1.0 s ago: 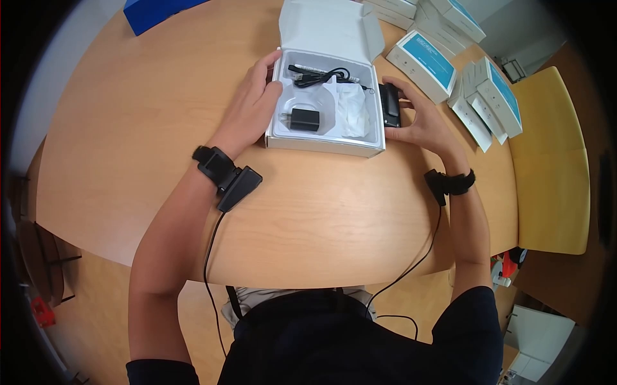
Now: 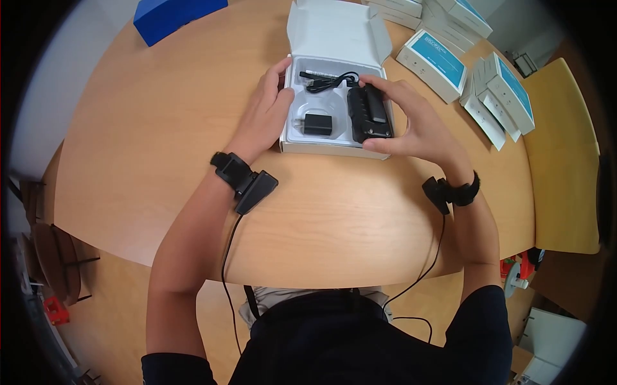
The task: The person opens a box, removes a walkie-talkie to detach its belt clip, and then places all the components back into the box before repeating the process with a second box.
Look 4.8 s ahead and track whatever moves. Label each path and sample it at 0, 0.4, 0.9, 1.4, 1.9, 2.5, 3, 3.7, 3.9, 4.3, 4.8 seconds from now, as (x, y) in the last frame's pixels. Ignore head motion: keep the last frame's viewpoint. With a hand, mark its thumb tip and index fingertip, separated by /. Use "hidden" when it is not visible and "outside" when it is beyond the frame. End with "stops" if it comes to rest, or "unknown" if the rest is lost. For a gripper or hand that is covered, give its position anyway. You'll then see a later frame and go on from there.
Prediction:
white and teal product box: (335, 104) (336, 103) (336, 100) (336, 94) (340, 101) (342, 114) (366, 97) (366, 87) (365, 83) (363, 79) (362, 78)
left hand: (287, 89)/(288, 64) (287, 88)/(288, 64) (282, 54)/(276, 47) (290, 35)/(298, 27) (287, 61)/(295, 60) (305, 101)/(299, 92) (311, 107)/(301, 59) (340, 80)/(314, 40) (340, 66)/(314, 34) (344, 56)/(314, 23) (342, 56)/(315, 25)
right hand: (368, 144)/(367, 82) (365, 149)/(363, 87) (395, 43)/(380, 59) (394, 53)/(380, 49) (395, 87)/(383, 71) (389, 115)/(375, 100) (408, 96)/(387, 98) (430, 115)/(424, 55) (425, 96)/(417, 52) (465, 58)/(426, 45) (450, 59)/(419, 50)

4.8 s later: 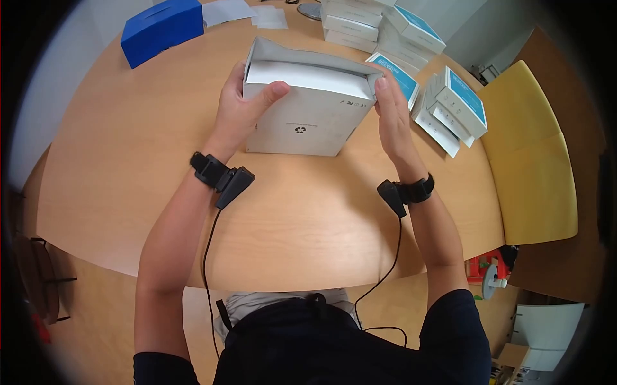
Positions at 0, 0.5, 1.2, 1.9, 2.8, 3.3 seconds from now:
white and teal product box: (307, 102) (304, 108) (307, 110) (305, 109) (315, 100) (319, 84)
left hand: (287, 85)/(271, 59) (256, 70)/(266, 55) (264, 44)/(271, 49) (255, 64)/(267, 61) (227, 89)/(252, 110) (259, 91)/(267, 76)
right hand: (382, 78)/(358, 73) (368, 78)/(354, 68) (371, 78)/(352, 71) (375, 77)/(352, 72) (372, 95)/(361, 82) (363, 100)/(357, 83)

